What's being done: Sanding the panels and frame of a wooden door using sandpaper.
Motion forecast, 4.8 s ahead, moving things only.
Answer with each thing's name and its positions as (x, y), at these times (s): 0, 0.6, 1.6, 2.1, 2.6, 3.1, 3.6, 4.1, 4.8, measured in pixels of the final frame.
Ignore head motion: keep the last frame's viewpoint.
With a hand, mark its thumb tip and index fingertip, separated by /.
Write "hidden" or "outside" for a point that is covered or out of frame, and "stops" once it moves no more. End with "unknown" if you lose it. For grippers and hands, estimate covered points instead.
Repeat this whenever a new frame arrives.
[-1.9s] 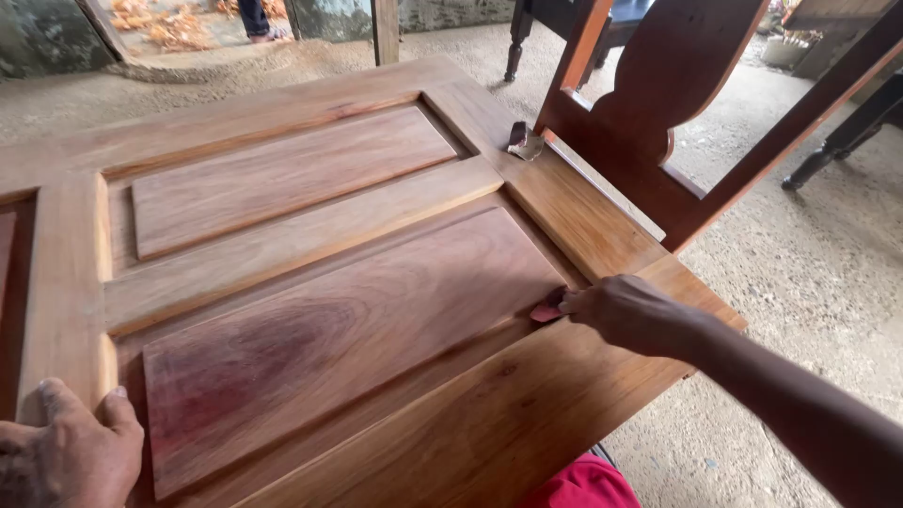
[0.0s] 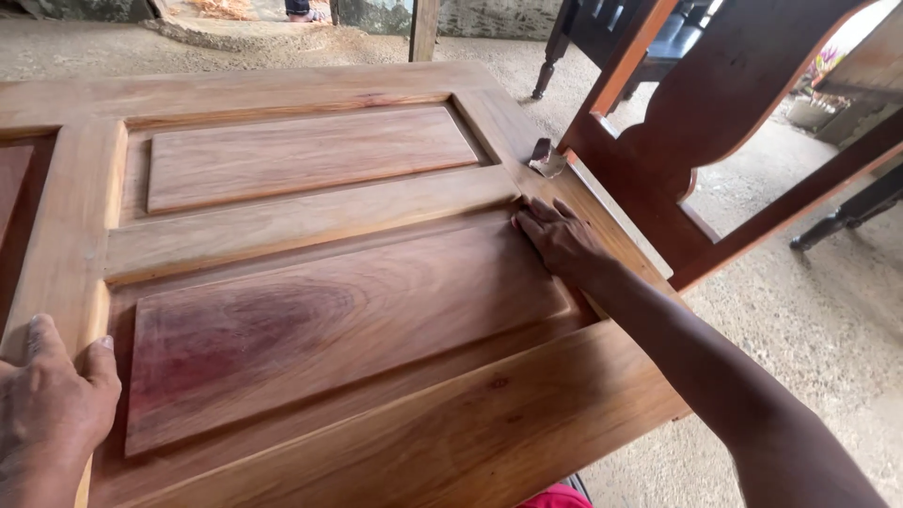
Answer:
red folded sandpaper: (519, 217) (510, 222) (510, 228) (522, 224) (526, 251) (525, 252) (509, 226) (523, 254) (528, 248)
left hand: (101, 346)/(32, 330) (91, 355)/(14, 336) (83, 362)/(1, 351) (82, 351)/outside (75, 368)/outside (79, 368)/(0, 350) (88, 376)/(12, 357) stops
right hand: (552, 273)/(527, 231) (530, 239)/(515, 228) (525, 236)/(508, 223) (536, 243)/(517, 226) (541, 253)/(523, 237) (534, 257)/(520, 242) (533, 236)/(514, 222) (547, 267)/(524, 252) (547, 262)/(528, 239)

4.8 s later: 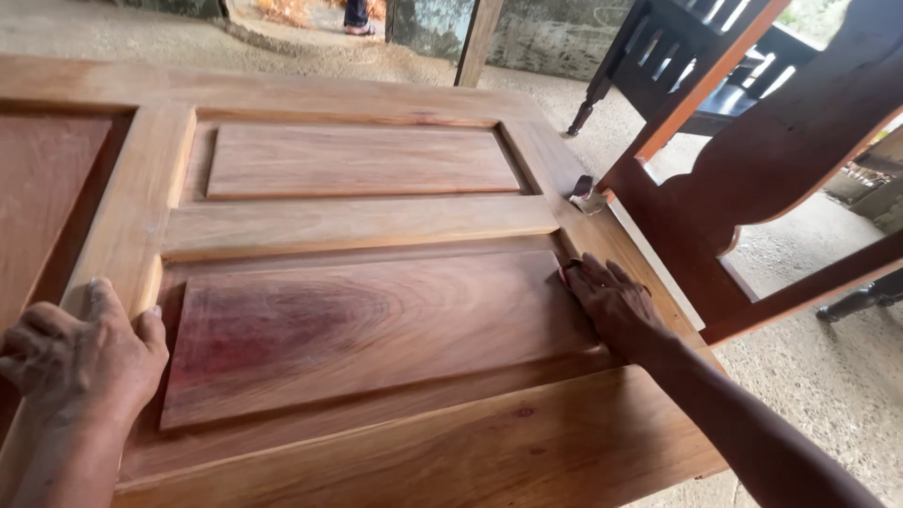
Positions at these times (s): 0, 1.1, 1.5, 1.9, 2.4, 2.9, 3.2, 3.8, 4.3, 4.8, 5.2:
red folded sandpaper: (566, 272) (564, 235) (573, 287) (562, 284) (541, 237) (559, 256) (553, 244) (546, 246) (544, 242) (548, 242) (551, 266)
right hand: (583, 289)/(567, 264) (576, 251)/(556, 233) (567, 290)/(569, 263) (566, 260)/(584, 267) (548, 227)/(564, 230) (558, 250)/(577, 250) (557, 229)/(570, 228) (554, 226)/(563, 227) (543, 229)/(565, 235) (541, 229)/(565, 235) (555, 247)/(569, 250)

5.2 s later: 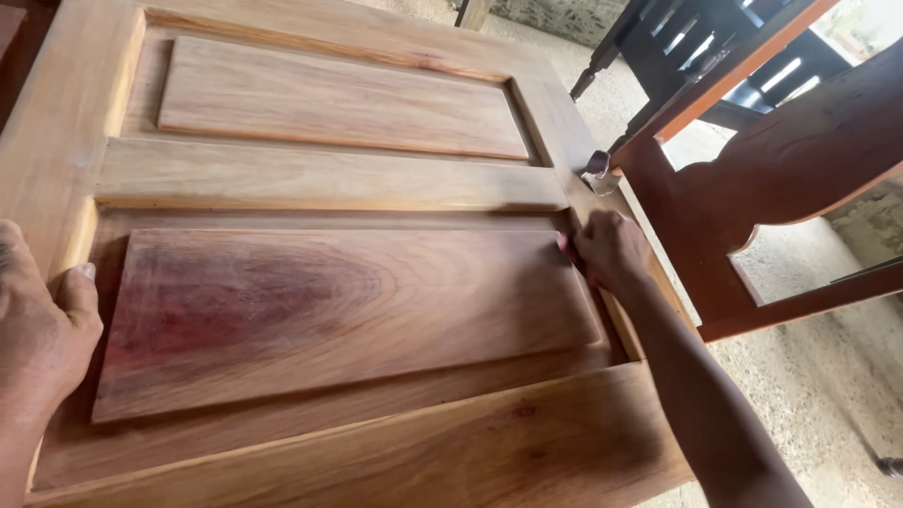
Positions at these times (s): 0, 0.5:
red folded sandpaper: (569, 248) (566, 229)

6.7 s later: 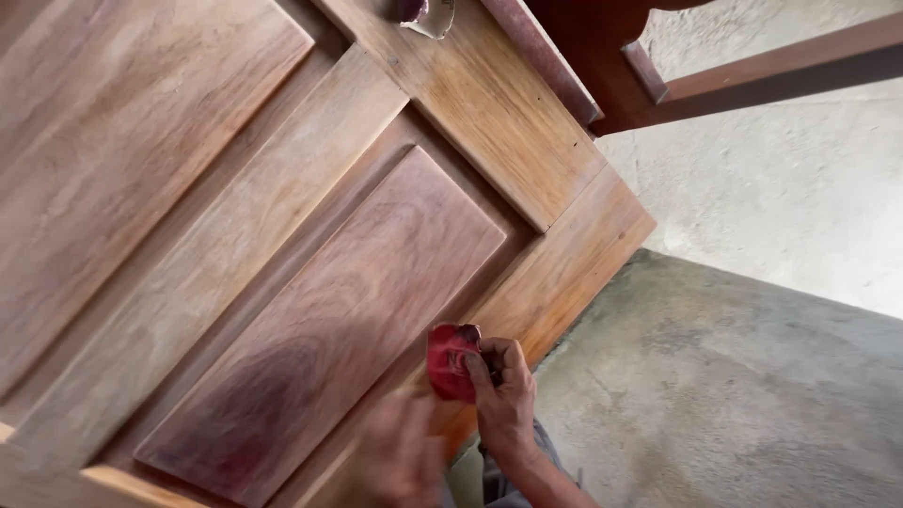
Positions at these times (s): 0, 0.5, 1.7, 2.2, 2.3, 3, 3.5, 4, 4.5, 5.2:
red folded sandpaper: (453, 361) (515, 289) (456, 357) (417, 187) (438, 149) (428, 159) (443, 165) (532, 213) (425, 173) (405, 146)
right hand: (470, 355)/(474, 353) (655, 274)/(667, 272) (642, 258)/(655, 254) (555, 216)/(585, 180) (556, 218)/(580, 182) (560, 223)/(582, 186) (561, 229)/(585, 195) (548, 211)/(530, 197) (466, 189)/(437, 159) (442, 159)/(413, 135)

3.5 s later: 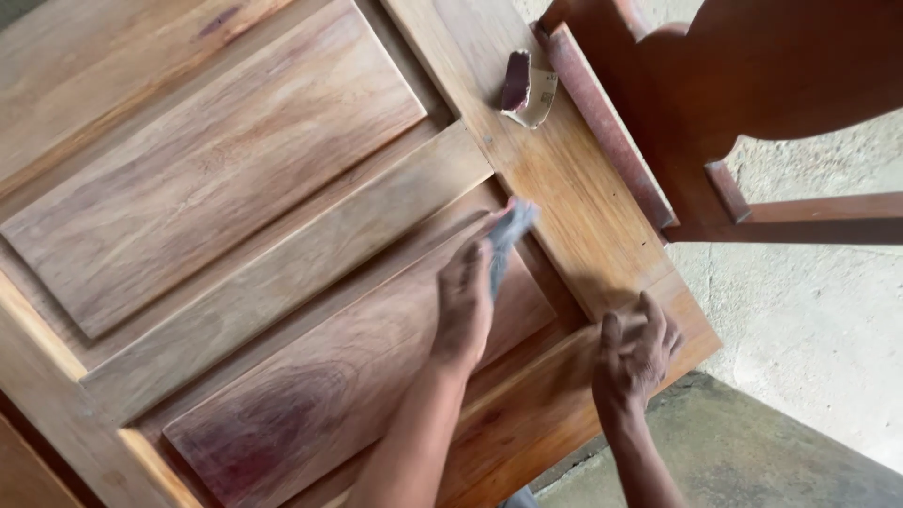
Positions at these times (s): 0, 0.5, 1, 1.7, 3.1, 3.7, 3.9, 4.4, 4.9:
red folded sandpaper: (508, 237) (583, 298) (490, 241) (478, 215) (477, 217) (512, 254) (516, 269) (512, 264) (524, 263)
left hand: (492, 246)/(511, 229) (449, 290)/(429, 265) (408, 260)/(367, 228) (407, 261)/(359, 226) (409, 260)/(362, 226) stops
right hand: (610, 318)/(640, 292) (599, 299)/(584, 282) (524, 262)/(504, 230) (508, 231)/(487, 206) (519, 238)/(492, 205) (546, 269)/(527, 242) (546, 268)/(523, 239) (545, 263)/(523, 229) (550, 269)/(530, 240)

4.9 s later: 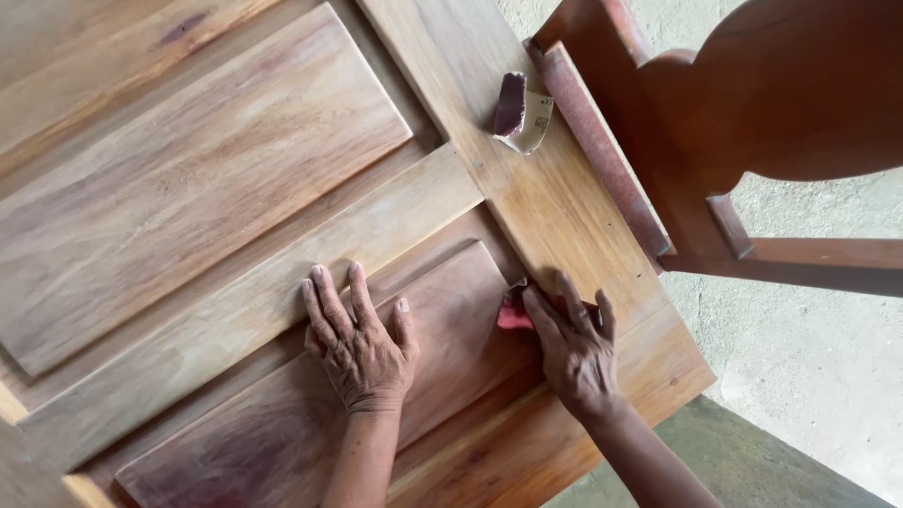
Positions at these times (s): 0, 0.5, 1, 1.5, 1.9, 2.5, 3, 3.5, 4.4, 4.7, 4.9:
red folded sandpaper: (518, 308) (487, 281) (586, 344) (543, 311) (534, 297) (589, 360) (572, 310) (582, 320) (565, 252) (497, 177) (528, 232)
right hand: (545, 314)/(525, 284) (521, 289)/(501, 255) (591, 366)/(573, 332) (524, 313)/(505, 276) (520, 298)/(502, 267) (599, 377)/(570, 346) (568, 315)/(544, 290) (557, 325)/(543, 300) (529, 256)/(521, 225) (488, 211)/(471, 168) (499, 242)/(485, 204)

